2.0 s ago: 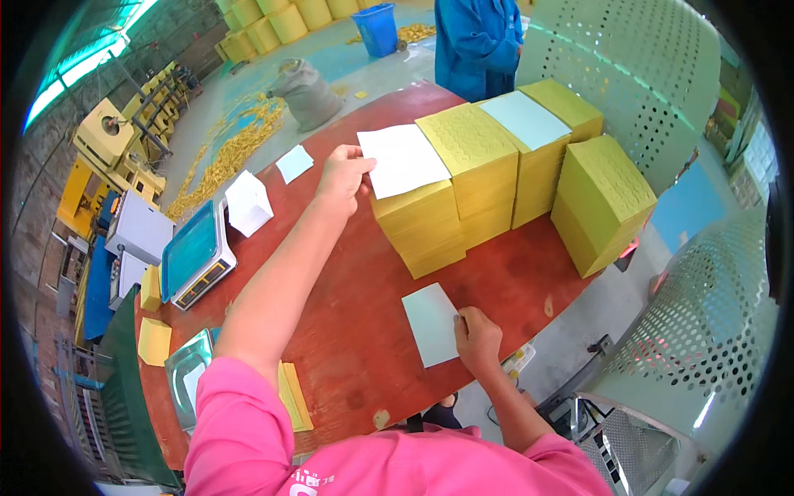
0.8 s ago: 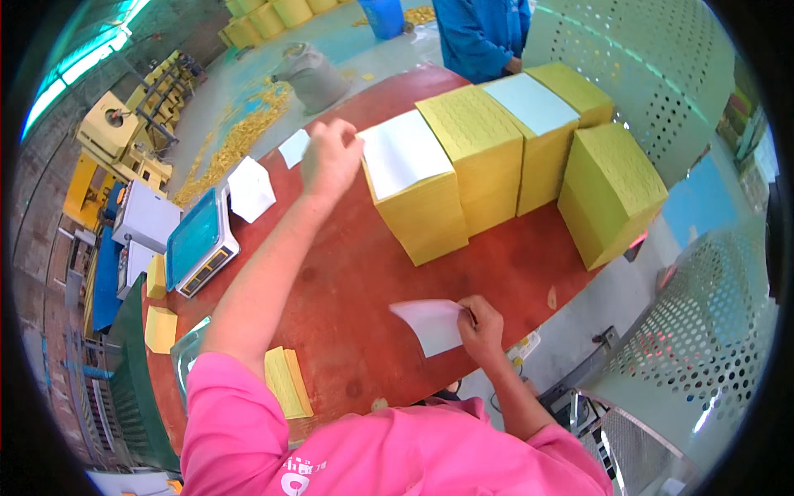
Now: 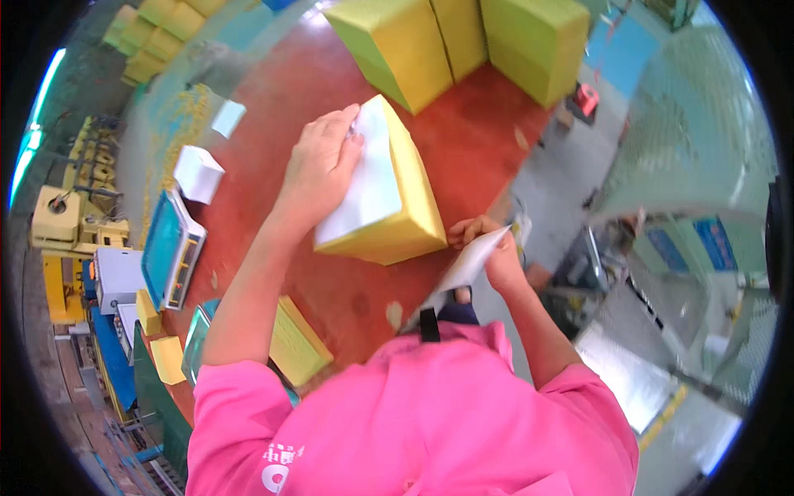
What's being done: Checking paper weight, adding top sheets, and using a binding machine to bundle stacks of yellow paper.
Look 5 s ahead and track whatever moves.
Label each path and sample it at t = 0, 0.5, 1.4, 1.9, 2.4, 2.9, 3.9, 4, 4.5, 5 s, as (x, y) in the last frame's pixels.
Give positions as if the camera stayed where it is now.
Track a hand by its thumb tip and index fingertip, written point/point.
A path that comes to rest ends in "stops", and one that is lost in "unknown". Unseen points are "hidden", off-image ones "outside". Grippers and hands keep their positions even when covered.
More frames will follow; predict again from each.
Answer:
stack of yellow paper: (391, 198) (406, 300) (629, 386) (617, 375) (614, 374) (616, 374) (624, 379) (623, 378) (619, 375) (654, 368)
white paper sheet: (362, 180) (363, 319) hidden hidden hidden hidden hidden hidden hidden hidden
white paper sheet: (470, 262) (480, 326) (651, 418) (641, 394) (628, 401) (639, 385) (657, 384) (656, 383) hidden hidden
left hand: (351, 140)/(351, 108) (364, 298)/(360, 248) (620, 362)/(630, 337) (614, 341)/(617, 337) (616, 344)/(613, 344) (614, 342)/(610, 340) (615, 343)/(610, 341) (615, 343)/(610, 341) (610, 345)/(609, 345) (641, 371)/(639, 347)
right hand: (466, 243)/(469, 245) (465, 306)/(460, 311) (652, 405)/(648, 412) (638, 391)/(637, 383) (632, 399)/(639, 380) (635, 396)/(643, 380) (656, 397)/(652, 384) (655, 396)/(652, 383) (649, 392)/(645, 380) (670, 391)/(671, 378)

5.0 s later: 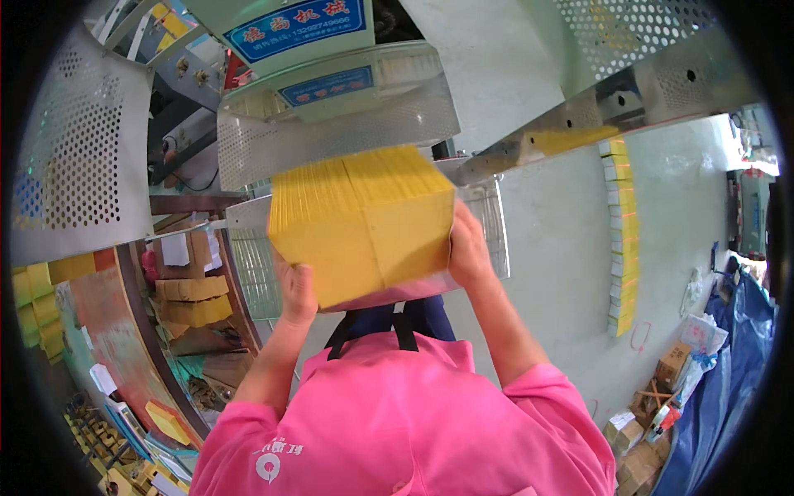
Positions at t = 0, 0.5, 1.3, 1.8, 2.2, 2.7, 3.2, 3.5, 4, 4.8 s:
stack of yellow paper: (363, 226) (414, 186) (400, 183) (407, 177) (385, 249) (383, 244) (388, 178) (384, 155) (386, 156) (397, 152)
left hand: (298, 269)/(300, 235) (390, 238)/(377, 216) (385, 239)/(352, 197) (378, 233)/(357, 200) (330, 234)/(331, 230) (301, 244)/(319, 233) (304, 176)/(334, 159) (310, 159)/(329, 150) (327, 169)/(332, 152) (337, 160)/(348, 156)
right hand: (446, 214)/(430, 199) (512, 199)/(513, 191) (394, 206)/(386, 150) (459, 219)/(466, 191) (443, 217)/(458, 228) (462, 214)/(446, 204) (470, 163)/(445, 147) (461, 141)/(445, 130) (460, 148)/(438, 125) (462, 147)/(445, 142)

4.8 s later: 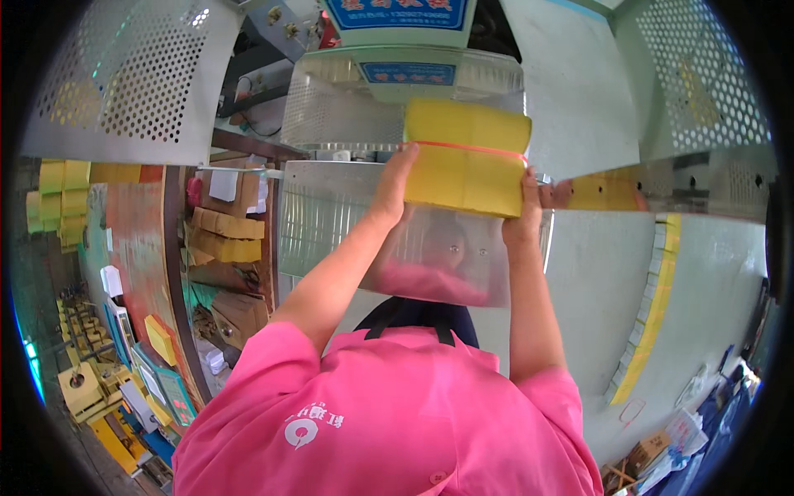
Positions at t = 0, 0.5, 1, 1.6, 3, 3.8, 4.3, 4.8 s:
stack of yellow paper: (466, 159) (444, 174) (403, 237) (422, 252) (705, 275) (694, 186) (671, 186) (682, 172)
left hand: (408, 149)/(419, 149) (388, 166)/(402, 162) (308, 223)/(327, 221) (368, 219)/(385, 218) (700, 242)/(697, 247) (690, 177)/(681, 176) (664, 191)/(653, 191) (611, 239)/(605, 242)
right hand: (528, 173)/(514, 163) (514, 182)/(495, 172) (498, 247)/(487, 244) (487, 266)/(486, 251) (698, 288)/(692, 280) (695, 195)/(687, 196) (675, 195)/(671, 199) (692, 238)/(689, 232)

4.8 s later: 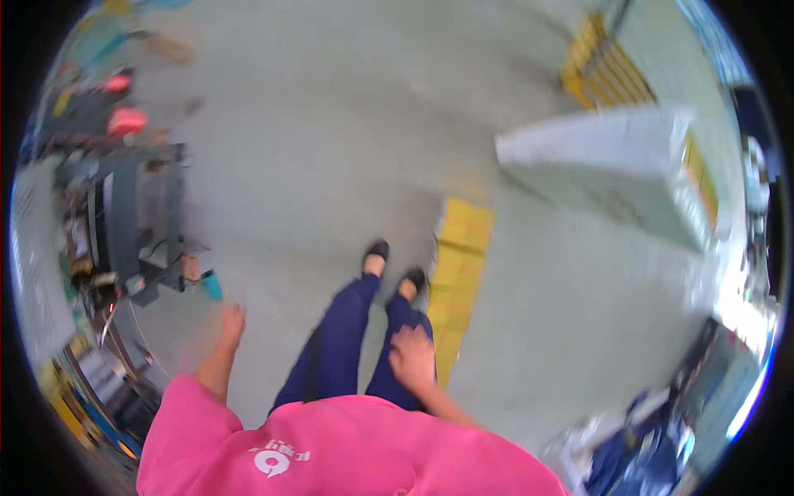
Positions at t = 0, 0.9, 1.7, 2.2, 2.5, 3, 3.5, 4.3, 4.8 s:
left hand: (269, 303)/(268, 303) (254, 429)/(263, 425) (239, 437)/(237, 435) (93, 359)/(93, 357) (76, 337)/(73, 336) (77, 326)/(73, 324) (74, 332)/(74, 331) (70, 326)/(73, 326) (70, 326)/(73, 326)
right hand: (410, 352)/(414, 340) (249, 356)/(252, 349) (183, 295)/(184, 291) (140, 328)/(143, 326) (105, 313)/(109, 311) (84, 328)/(86, 328) (70, 324)/(71, 320) stops

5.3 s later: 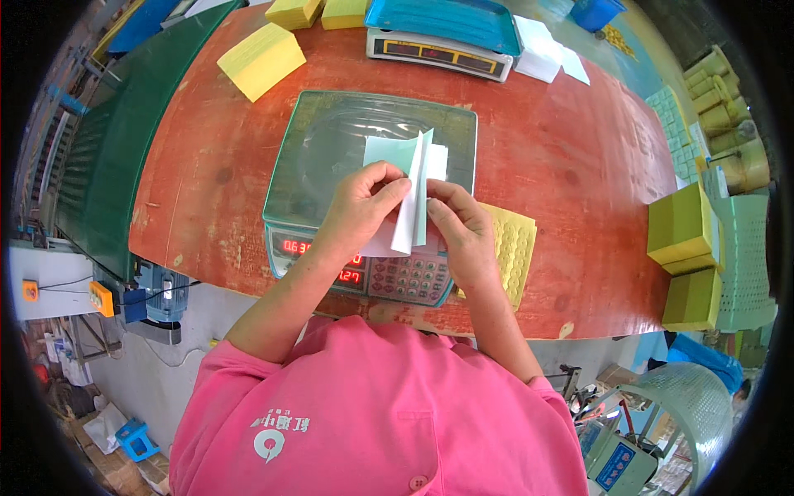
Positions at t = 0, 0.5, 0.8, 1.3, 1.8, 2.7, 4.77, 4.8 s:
white paper sheet: (396, 192) (392, 196) (392, 195) (393, 196) (394, 188) (522, 187) (697, 211) (697, 212)
white paper sheet: (424, 186) (430, 165) (430, 164) (430, 171) (426, 167) (595, 266) (619, 279) (619, 279)
left hand: (409, 183)/(408, 190) (409, 185)/(411, 195) (416, 188)/(408, 199) (419, 187)/(408, 200) (416, 175)/(409, 185) (487, 184)/(490, 150) (690, 182)/(689, 181) (690, 183)/(689, 182)
right hand: (433, 203)/(423, 188) (426, 208)/(427, 185) (426, 208)/(425, 192) (426, 209)/(422, 214) (417, 215)/(419, 205) (609, 272)/(609, 273) (623, 293)/(625, 292) (623, 293)/(625, 292)

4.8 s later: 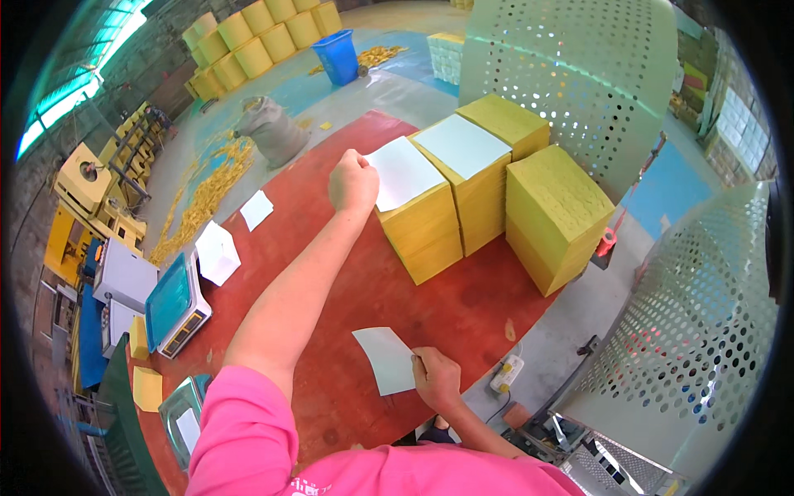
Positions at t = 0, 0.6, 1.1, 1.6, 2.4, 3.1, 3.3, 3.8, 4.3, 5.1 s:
stack of yellow paper: (418, 226) (418, 226) (415, 260) (379, 430) outside outside outside outside outside outside
white paper sheet: (403, 174) (397, 173) (401, 211) (351, 449) (547, 490) hidden hidden hidden hidden hidden
white paper sheet: (387, 360) (386, 364) (396, 371) (427, 441) outside outside outside outside outside hidden
left hand: (363, 170)/(363, 169) (367, 130)/(363, 133) (399, 178)/(394, 175) (369, 425)/(391, 400) outside/(550, 484) (560, 488)/(563, 478) (566, 492)/(566, 484) outside/(569, 490) stops
right hand: (417, 357)/(417, 355) (420, 364)/(419, 360) (433, 369)/(429, 362) (432, 442)/(425, 430) outside outside outside outside outside outside

